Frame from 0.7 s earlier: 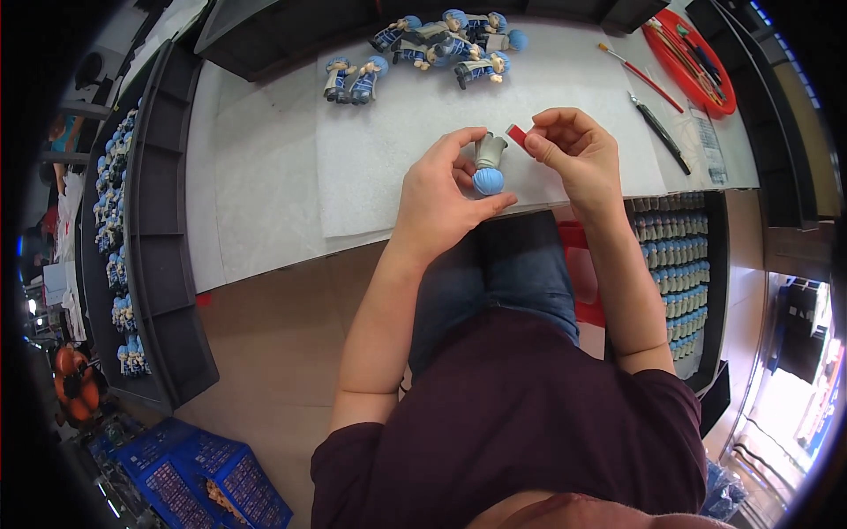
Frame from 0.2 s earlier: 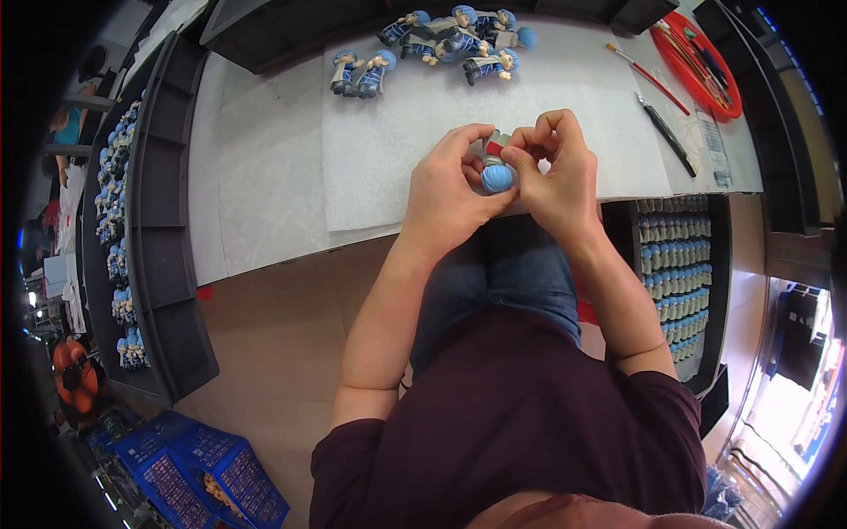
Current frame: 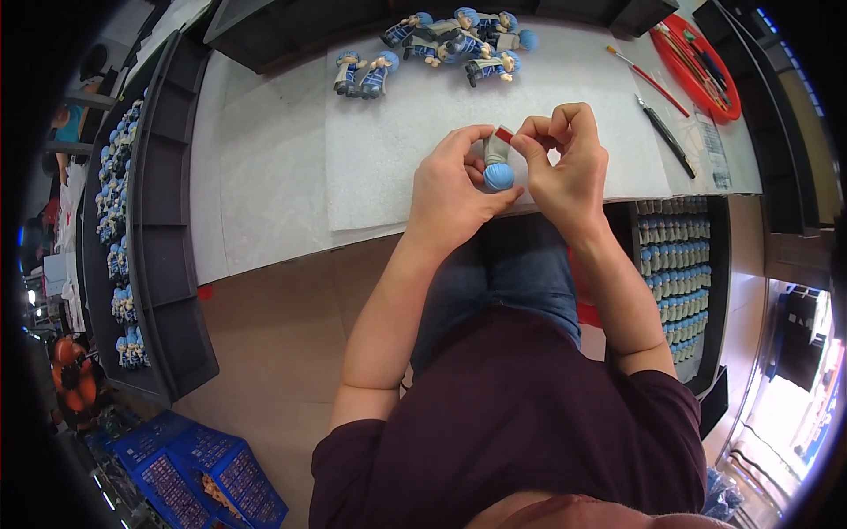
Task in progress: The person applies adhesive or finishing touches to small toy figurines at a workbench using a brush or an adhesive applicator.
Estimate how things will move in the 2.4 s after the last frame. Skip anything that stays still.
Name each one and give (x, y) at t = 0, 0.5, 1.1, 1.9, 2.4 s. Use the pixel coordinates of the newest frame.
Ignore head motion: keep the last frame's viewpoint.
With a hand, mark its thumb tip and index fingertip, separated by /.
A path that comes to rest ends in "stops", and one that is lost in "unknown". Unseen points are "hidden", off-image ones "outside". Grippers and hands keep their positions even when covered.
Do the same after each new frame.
blue-haired toy figurine: (498, 160) (496, 159) (480, 138) (470, 132) (477, 130)
small red eraser: (507, 138) (532, 103) (574, 91) stops
left hand: (516, 192)/(492, 137) (516, 193)/(490, 135) (491, 162)/(473, 117) (429, 112)/(441, 105) (454, 135)/(444, 100)
right hand: (518, 137)/(543, 127) (546, 101)/(569, 99) (502, 152)/(486, 119) (483, 158)/(481, 130) (522, 154)/(508, 104)

